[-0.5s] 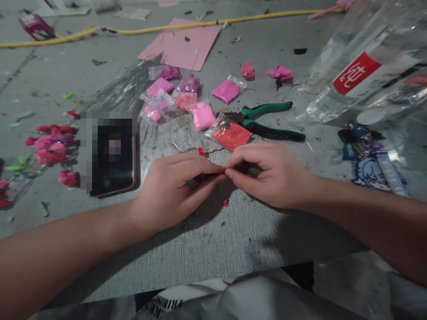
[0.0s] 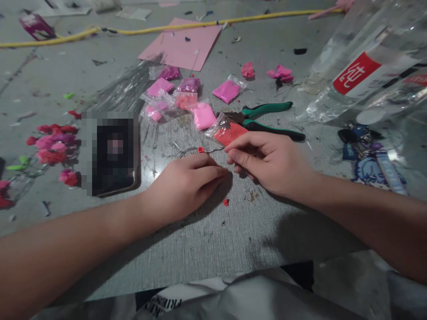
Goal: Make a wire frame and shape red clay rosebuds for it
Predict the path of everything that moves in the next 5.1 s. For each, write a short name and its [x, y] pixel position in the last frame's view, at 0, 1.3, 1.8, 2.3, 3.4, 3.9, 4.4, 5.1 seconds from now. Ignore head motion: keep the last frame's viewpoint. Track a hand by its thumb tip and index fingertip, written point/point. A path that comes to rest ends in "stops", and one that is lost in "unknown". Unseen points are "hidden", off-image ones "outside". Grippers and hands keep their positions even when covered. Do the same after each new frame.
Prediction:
small red clay lump: hidden [213, 172] [219, 179] hidden hidden [218, 175] stops
red clay petal piece: hidden hidden hidden hidden hidden [225, 186] [235, 162] [245, 145]
left hand: [220, 179]/[225, 176] [220, 178]/[227, 163] [220, 175]/[222, 175] [223, 177]/[228, 176] [224, 181]/[223, 187] [227, 192]/[220, 198] [224, 194]/[221, 192] [225, 205]/[227, 204]
right hand: [226, 153]/[228, 159] [228, 172]/[228, 176] [227, 158]/[227, 160] [226, 159]/[226, 164] [229, 186]/[215, 189] [222, 198]/[227, 191] [227, 161]/[232, 168] [229, 160]/[232, 168]

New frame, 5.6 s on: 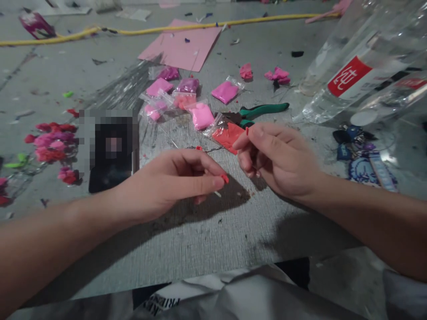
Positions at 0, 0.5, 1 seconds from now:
red clay rosebud on short wire: [224, 180] [218, 164] [217, 163]
red clay petal piece: [248, 130] [242, 195] [242, 184]
left hand: [224, 184]/[222, 185] [220, 169]/[221, 167] [222, 169]/[214, 165]
right hand: [245, 127]/[237, 152] [236, 198]/[230, 199] [234, 186]/[230, 190]

